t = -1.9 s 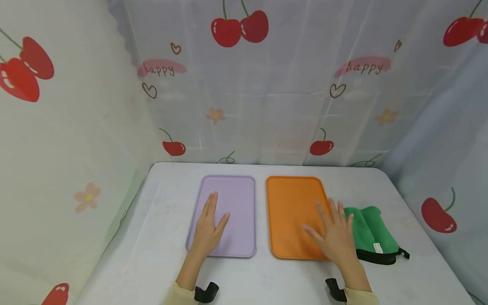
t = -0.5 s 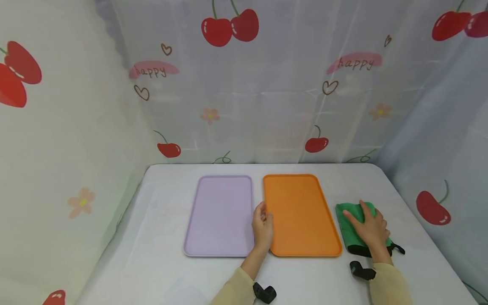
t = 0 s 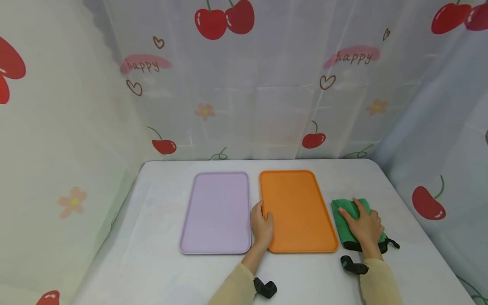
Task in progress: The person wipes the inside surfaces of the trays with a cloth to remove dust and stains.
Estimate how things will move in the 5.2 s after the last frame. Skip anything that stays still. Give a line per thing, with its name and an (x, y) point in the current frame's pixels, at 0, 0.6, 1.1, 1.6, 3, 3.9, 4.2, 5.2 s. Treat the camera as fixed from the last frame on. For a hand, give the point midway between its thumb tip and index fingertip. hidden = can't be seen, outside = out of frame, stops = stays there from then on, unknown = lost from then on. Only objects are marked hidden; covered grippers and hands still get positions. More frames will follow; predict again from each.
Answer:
orange tray: (294, 211) (295, 210) (297, 211) (301, 211) (288, 199) (281, 200) stops
green cloth with black trim: (358, 225) (355, 225) (355, 225) (355, 224) (375, 208) (342, 169) (333, 171) (322, 172)
left hand: (267, 206) (266, 208) (265, 206) (274, 200) (248, 189) (243, 189) (244, 190) (247, 193)
right hand: (351, 204) (350, 206) (350, 206) (350, 206) (378, 187) (341, 145) (331, 145) (318, 146)

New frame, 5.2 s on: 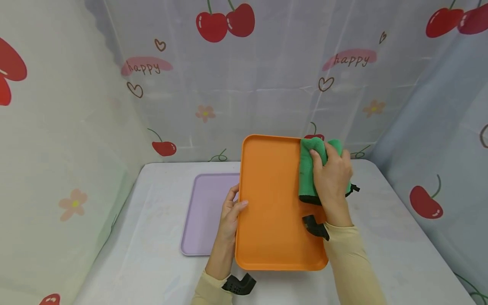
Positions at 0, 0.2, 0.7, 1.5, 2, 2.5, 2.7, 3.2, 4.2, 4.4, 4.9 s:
green cloth with black trim: (323, 170) (316, 170) (291, 169) (275, 172) (284, 172) (303, 174) (308, 175) (309, 176) (277, 181) (270, 183) (269, 183)
right hand: (318, 146) (312, 146) (286, 146) (267, 150) (279, 149) (302, 150) (309, 150) (313, 152) (271, 158) (262, 160) (259, 162)

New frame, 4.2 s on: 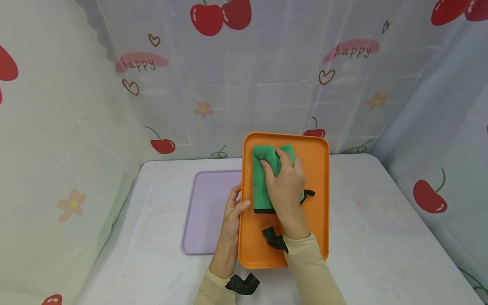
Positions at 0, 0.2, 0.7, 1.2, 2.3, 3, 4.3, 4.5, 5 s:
orange tray: (284, 200) (286, 201) (285, 200) (280, 197) (276, 195) (276, 195) (282, 198) (280, 197) (273, 194)
green cloth with black trim: (276, 179) (269, 181) (268, 181) (281, 181) (311, 182) (295, 183) (265, 190) (270, 189) (297, 186)
left hand: (250, 192) (250, 193) (249, 193) (245, 191) (243, 192) (243, 191) (245, 191) (244, 191) (237, 190)
right hand: (270, 155) (260, 158) (258, 160) (273, 159) (311, 157) (293, 158) (254, 168) (260, 167) (291, 161)

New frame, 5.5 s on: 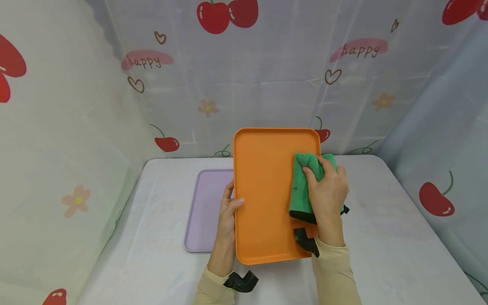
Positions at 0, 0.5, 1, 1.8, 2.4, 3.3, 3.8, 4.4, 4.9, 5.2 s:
green cloth with black trim: (316, 189) (311, 189) (287, 190) (266, 195) (280, 194) (316, 195) (309, 195) (280, 198) (265, 204) (266, 204)
right hand: (313, 162) (308, 163) (279, 166) (253, 173) (269, 171) (314, 169) (307, 170) (270, 175) (251, 183) (252, 182)

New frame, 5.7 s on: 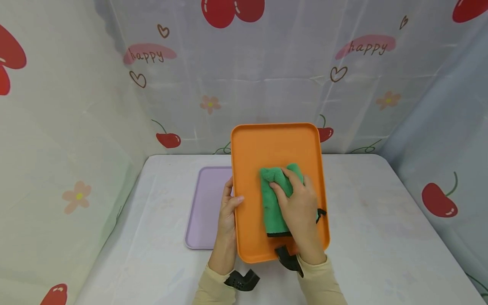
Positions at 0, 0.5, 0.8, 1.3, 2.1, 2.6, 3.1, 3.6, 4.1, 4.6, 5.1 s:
green cloth with black trim: (287, 200) (310, 201) (308, 202) (291, 204) (265, 210) (270, 211) (300, 206) (307, 208) (293, 210) (263, 218) (262, 218)
right hand: (278, 177) (307, 175) (306, 175) (284, 179) (253, 187) (257, 188) (293, 182) (304, 183) (286, 185) (253, 193) (249, 195)

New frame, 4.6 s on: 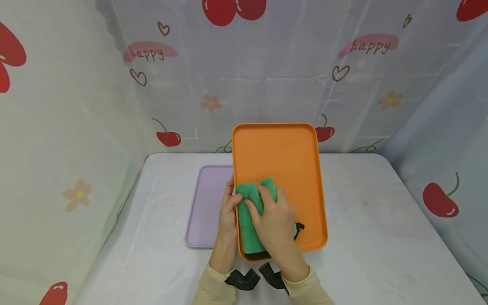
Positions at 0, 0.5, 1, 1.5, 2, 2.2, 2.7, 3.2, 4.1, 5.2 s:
green cloth with black trim: (264, 218) (263, 218) (271, 216) (299, 213) (310, 214) (309, 215) (291, 216) (266, 227) (268, 231) (312, 227)
right hand: (254, 193) (250, 195) (258, 193) (292, 188) (307, 189) (306, 189) (284, 192) (252, 204) (254, 209) (305, 201)

